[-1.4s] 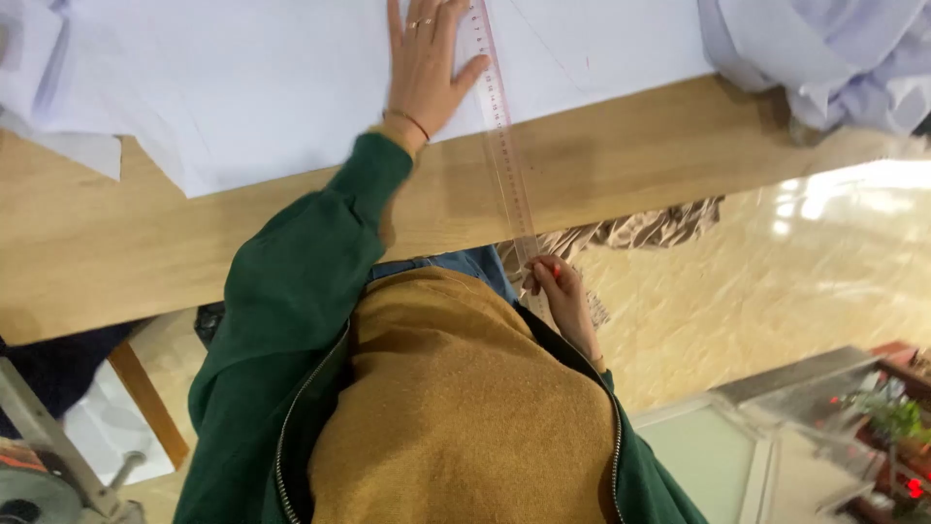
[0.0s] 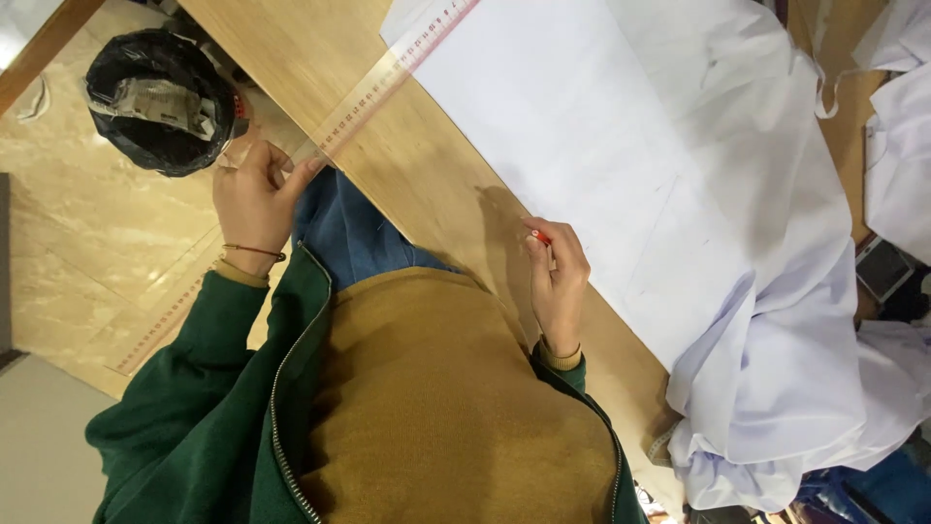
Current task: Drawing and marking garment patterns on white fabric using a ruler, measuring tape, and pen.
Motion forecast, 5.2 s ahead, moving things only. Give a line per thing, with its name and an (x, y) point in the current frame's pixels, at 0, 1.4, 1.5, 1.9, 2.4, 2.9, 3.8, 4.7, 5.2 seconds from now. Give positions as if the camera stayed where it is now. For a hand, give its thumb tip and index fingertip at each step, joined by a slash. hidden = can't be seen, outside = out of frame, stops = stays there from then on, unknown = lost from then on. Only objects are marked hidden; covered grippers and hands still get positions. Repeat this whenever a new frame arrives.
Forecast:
long clear ruler with red markings: (332, 135) (311, 138) (311, 138) (283, 63) (332, 166) (451, 170) (474, 188) stops
red pen: (540, 237) hidden hidden (623, 176) (596, 345) (617, 389) (682, 287) (658, 306) (672, 369)
left hand: (319, 158)/(287, 169) (295, 167)/(258, 194) (296, 166)/(258, 194) (254, 160)/(241, 187) (367, 204)/(416, 193) (458, 187)/(454, 180) (657, 169)/(683, 175) (666, 167)/(686, 172) (669, 168)/(684, 170)
right hand: (532, 234)/(524, 220) outside outside (645, 163)/(607, 168) (596, 325)/(605, 309) (636, 383)/(630, 354) (694, 280)/(677, 278) (670, 301)/(653, 300) (683, 369)/(672, 356)

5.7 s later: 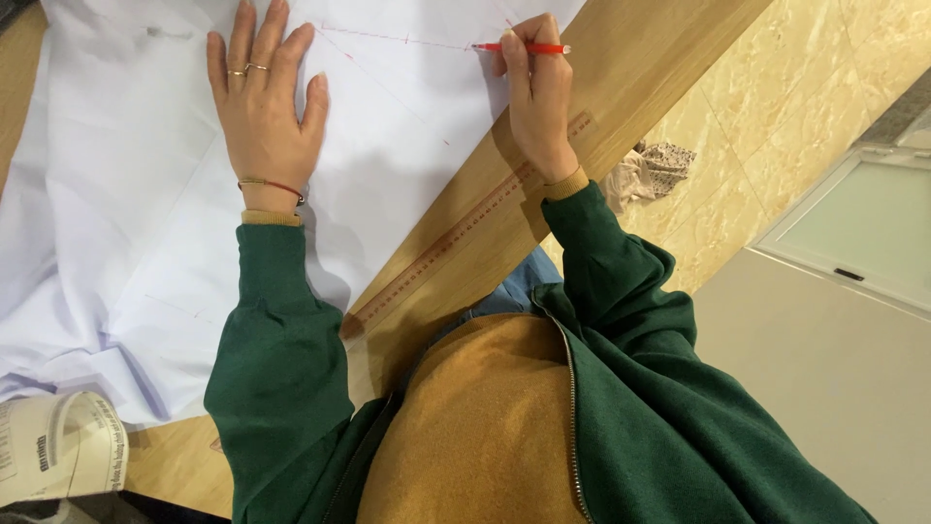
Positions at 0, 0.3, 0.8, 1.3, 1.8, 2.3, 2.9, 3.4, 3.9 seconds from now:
red pen: (522, 48) (534, 49) (445, 32) (427, 106) (373, 61) (362, 56) (373, 68) (366, 63) (400, 71)
left hand: (315, 69)/(311, 30) (315, 71)/(310, 31) (312, 69)/(307, 32) (314, 67)/(309, 30) (313, 69)/(303, 20) stops
right hand: (513, 35)/(510, 56) (521, 31)/(514, 53) (433, 18)/(436, 42) (413, 97)/(414, 111) (357, 57)/(357, 59) (349, 41)/(359, 55) (361, 51)/(371, 67) (354, 48)/(364, 62) (389, 58)/(397, 71)

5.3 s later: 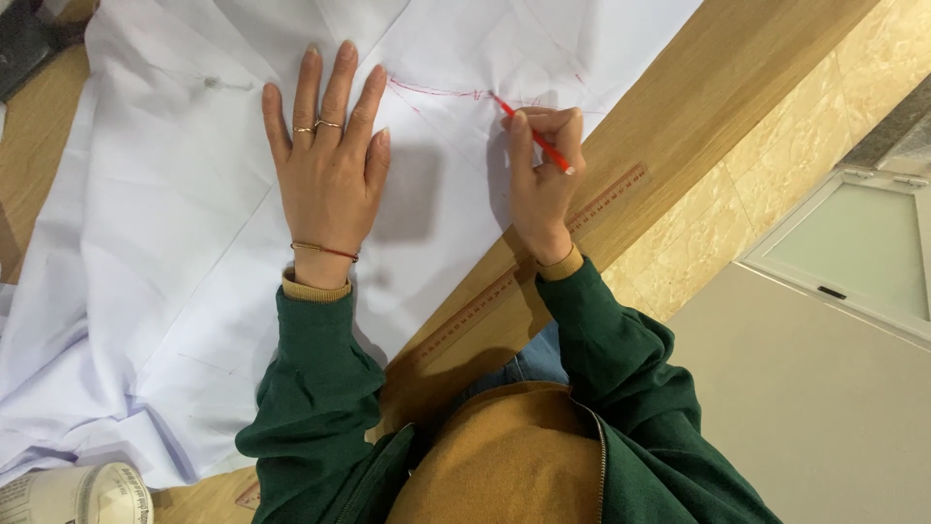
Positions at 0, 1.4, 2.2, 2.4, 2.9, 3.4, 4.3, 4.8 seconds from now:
red pen: (532, 132) (512, 137) (533, 128) (587, 71) (611, 75) (538, 137) (537, 131) (564, 127)
left hand: (380, 122)/(381, 67) (380, 121)/(381, 67) (391, 127)/(399, 70) (516, 174)/(523, 121) (438, 93)/(390, 17) (507, 141)/(462, 46) (488, 120)/(452, 45) (495, 126)/(453, 43)
right hand: (524, 117)/(524, 130) (503, 124)/(506, 133) (529, 116)/(534, 124) (584, 63)/(576, 74) (611, 62)/(601, 74) (524, 125)/(526, 136) (529, 115)/(533, 130) (558, 110)/(558, 122)

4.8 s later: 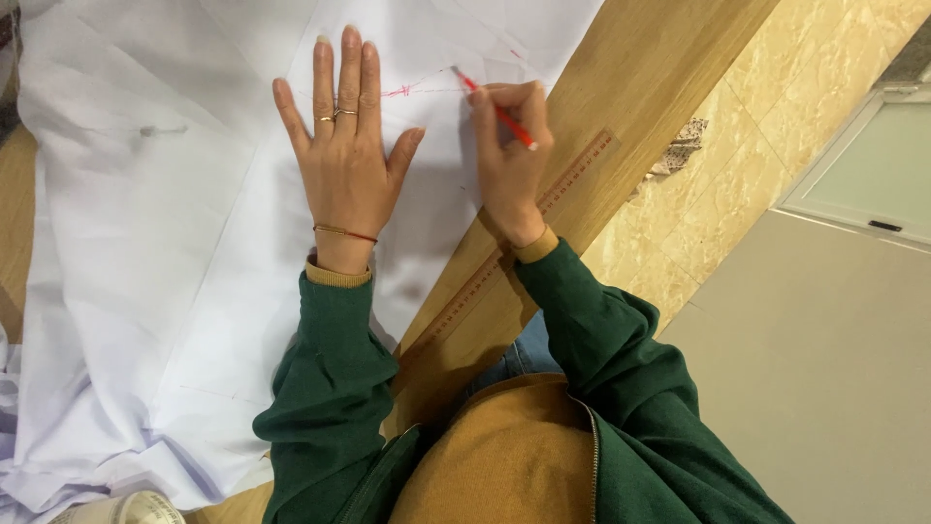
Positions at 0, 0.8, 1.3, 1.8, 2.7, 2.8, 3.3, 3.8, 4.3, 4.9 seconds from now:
red pen: (495, 109) (541, 102) (581, 109) (622, 130) (610, 5) (593, 6) (583, 15) (583, 19) outside outside
left hand: (429, 121)/(369, 45) (427, 128)/(368, 46) (426, 128)/(368, 46) (430, 126)/(373, 48) (597, 158)/(543, 107) (592, 153)/(541, 105) (580, 137)/(541, 96) (578, 136)/(540, 95) (580, 142)/(541, 100) (581, 188)/(555, 166)
right hand: (484, 93)/(487, 105) (532, 85)/(533, 102) (571, 89)/(571, 108) (617, 105)/(615, 125) (587, 21)/(613, 23) (575, 21)/(598, 22) (564, 37)/(583, 36) (562, 37)/(587, 37) (572, 21)/(589, 23) (529, 13)/(502, 22)

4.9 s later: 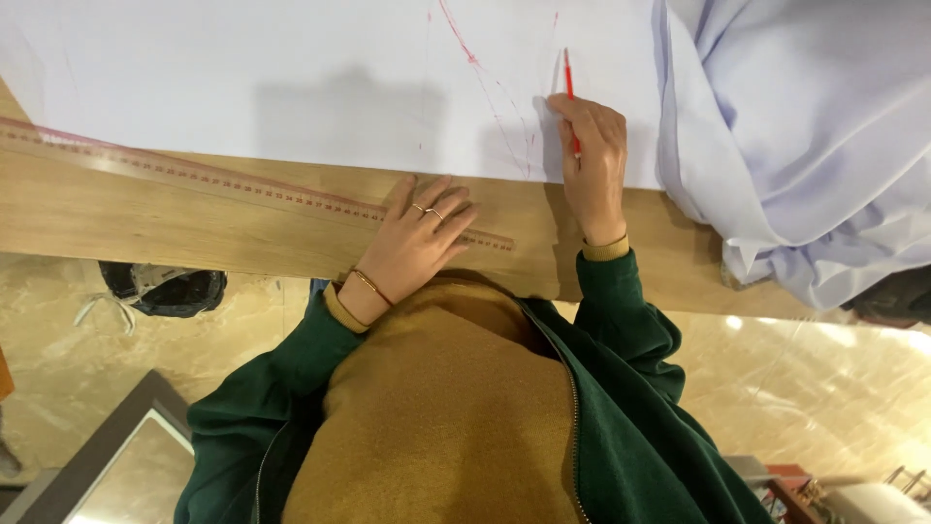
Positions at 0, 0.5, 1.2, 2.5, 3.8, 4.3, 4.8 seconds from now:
red pen: (572, 103) (544, 92) (544, 92) outside outside outside outside
left hand: (466, 246)/(474, 211) (467, 241)/(478, 212) (470, 237)/(476, 213) (478, 217)/(463, 148) stops
right hand: (565, 119)/(552, 102) (573, 124)/(555, 97) (554, 130)/(548, 108) outside outside outside outside

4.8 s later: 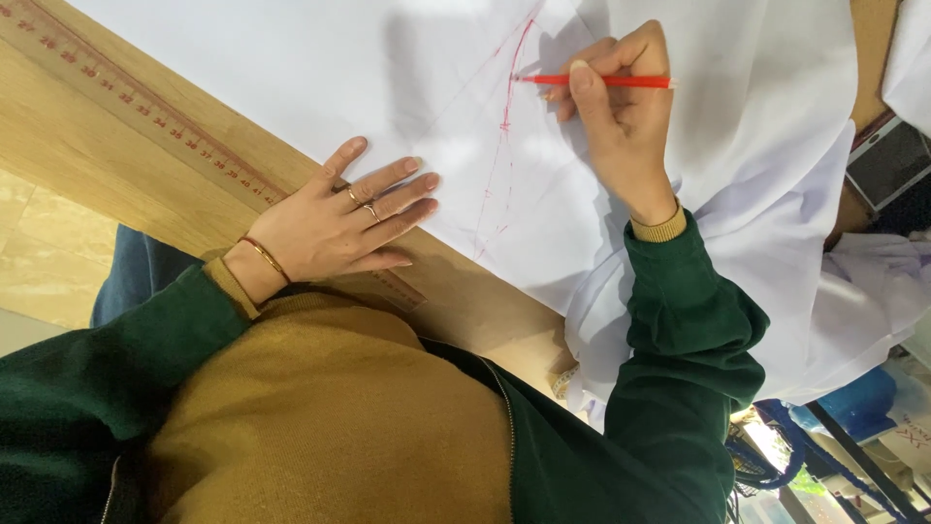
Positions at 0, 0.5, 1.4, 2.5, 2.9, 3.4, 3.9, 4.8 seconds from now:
red pen: (595, 80) (583, 113) (583, 135) (578, 157) (596, 168) (595, 266) (485, 314) (469, 151)
left hand: (413, 268)/(440, 200) (414, 266)/(441, 200) (413, 265)/(439, 200) (416, 264)/(435, 200) (414, 266)/(434, 203) (442, 231)/(500, 163) (379, 108)/outside (435, 69)/outside
right hand: (579, 64)/(601, 74) (563, 96)/(593, 104) (558, 118)/(586, 129) (556, 145)/(578, 155) (570, 155)/(591, 169) (578, 274)/(560, 230) (480, 309)/(479, 278) (469, 147)/(462, 151)

